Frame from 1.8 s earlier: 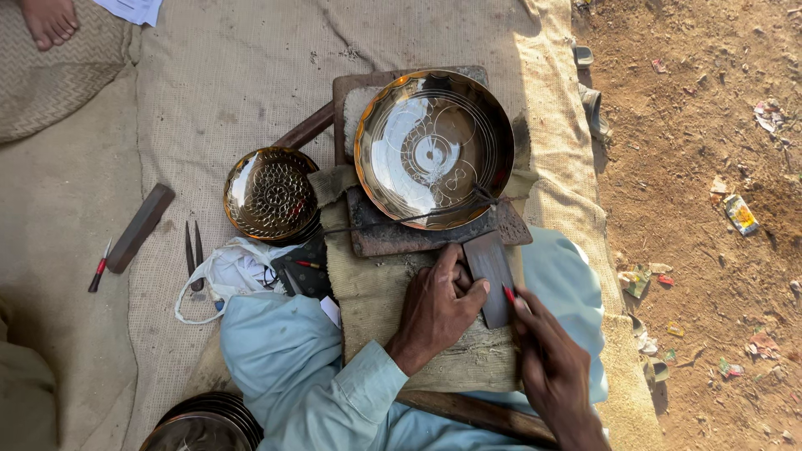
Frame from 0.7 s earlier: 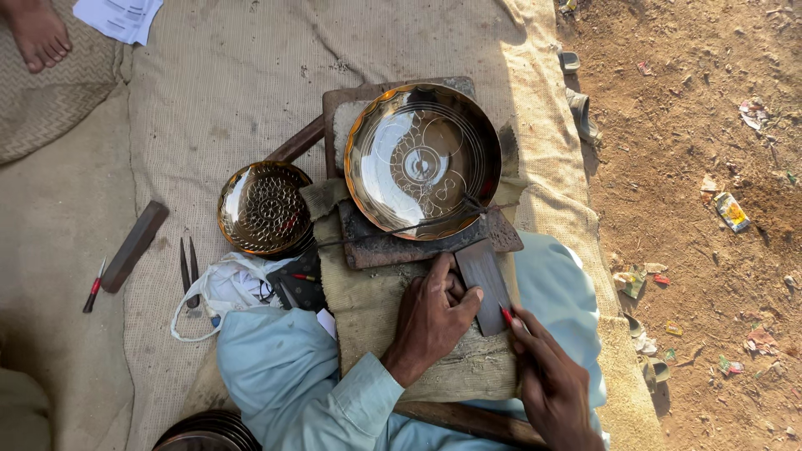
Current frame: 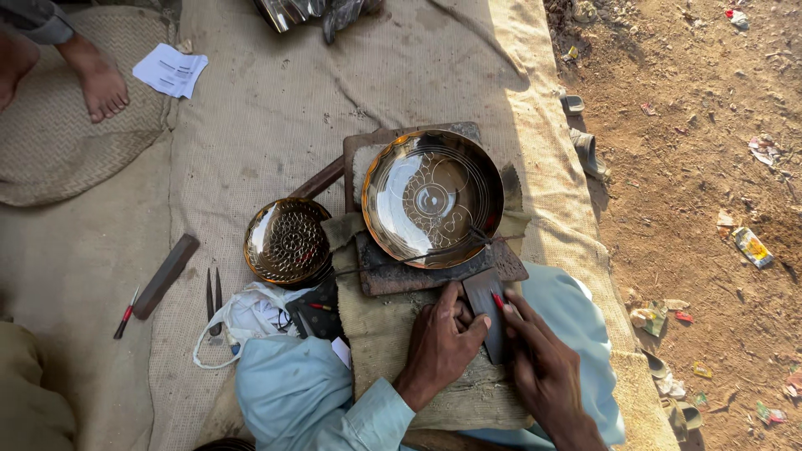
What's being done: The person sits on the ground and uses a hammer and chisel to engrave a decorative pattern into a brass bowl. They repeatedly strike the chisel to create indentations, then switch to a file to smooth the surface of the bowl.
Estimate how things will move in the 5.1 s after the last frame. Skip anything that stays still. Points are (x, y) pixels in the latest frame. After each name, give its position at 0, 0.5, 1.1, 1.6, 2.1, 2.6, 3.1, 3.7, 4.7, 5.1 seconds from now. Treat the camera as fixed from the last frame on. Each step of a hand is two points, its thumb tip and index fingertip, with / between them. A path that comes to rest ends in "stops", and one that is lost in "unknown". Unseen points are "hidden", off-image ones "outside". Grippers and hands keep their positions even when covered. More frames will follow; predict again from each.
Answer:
red-handled engraving tool: (500, 303) (504, 312) (517, 346) (520, 349) (519, 340) (513, 327) (499, 300) (535, 358) (519, 344) (513, 328)
right hand: (526, 353)/(513, 317) (528, 358)/(516, 323) (534, 376)/(522, 341) (535, 377)/(526, 343) (534, 370)/(524, 337) (536, 369)/(523, 331) (529, 346)/(514, 313) (551, 375)/(546, 364) (528, 364)/(529, 345) (526, 353)/(525, 334)

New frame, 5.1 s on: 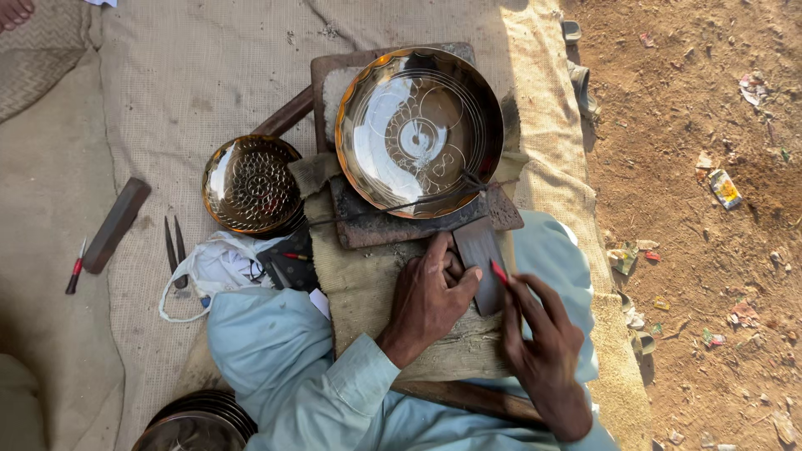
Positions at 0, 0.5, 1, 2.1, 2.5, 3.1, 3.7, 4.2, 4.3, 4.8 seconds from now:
red-handled engraving tool: (500, 273) (507, 291) (511, 303) (496, 254) (504, 275) (495, 254) (506, 295) (507, 302) (497, 278) (490, 262)
left hand: (477, 270)/(457, 255) (476, 267)/(456, 253) (474, 269)/(458, 251) (478, 269)/(465, 241) stops
right hand: (511, 297)/(513, 279) (514, 310)/(516, 288) (516, 320)/(519, 299) (507, 297)/(510, 271) (511, 309)/(516, 285) (506, 299)/(509, 275) (512, 321)/(516, 298) (511, 327)/(512, 301) (508, 316)/(507, 288) (504, 309)/(504, 280)

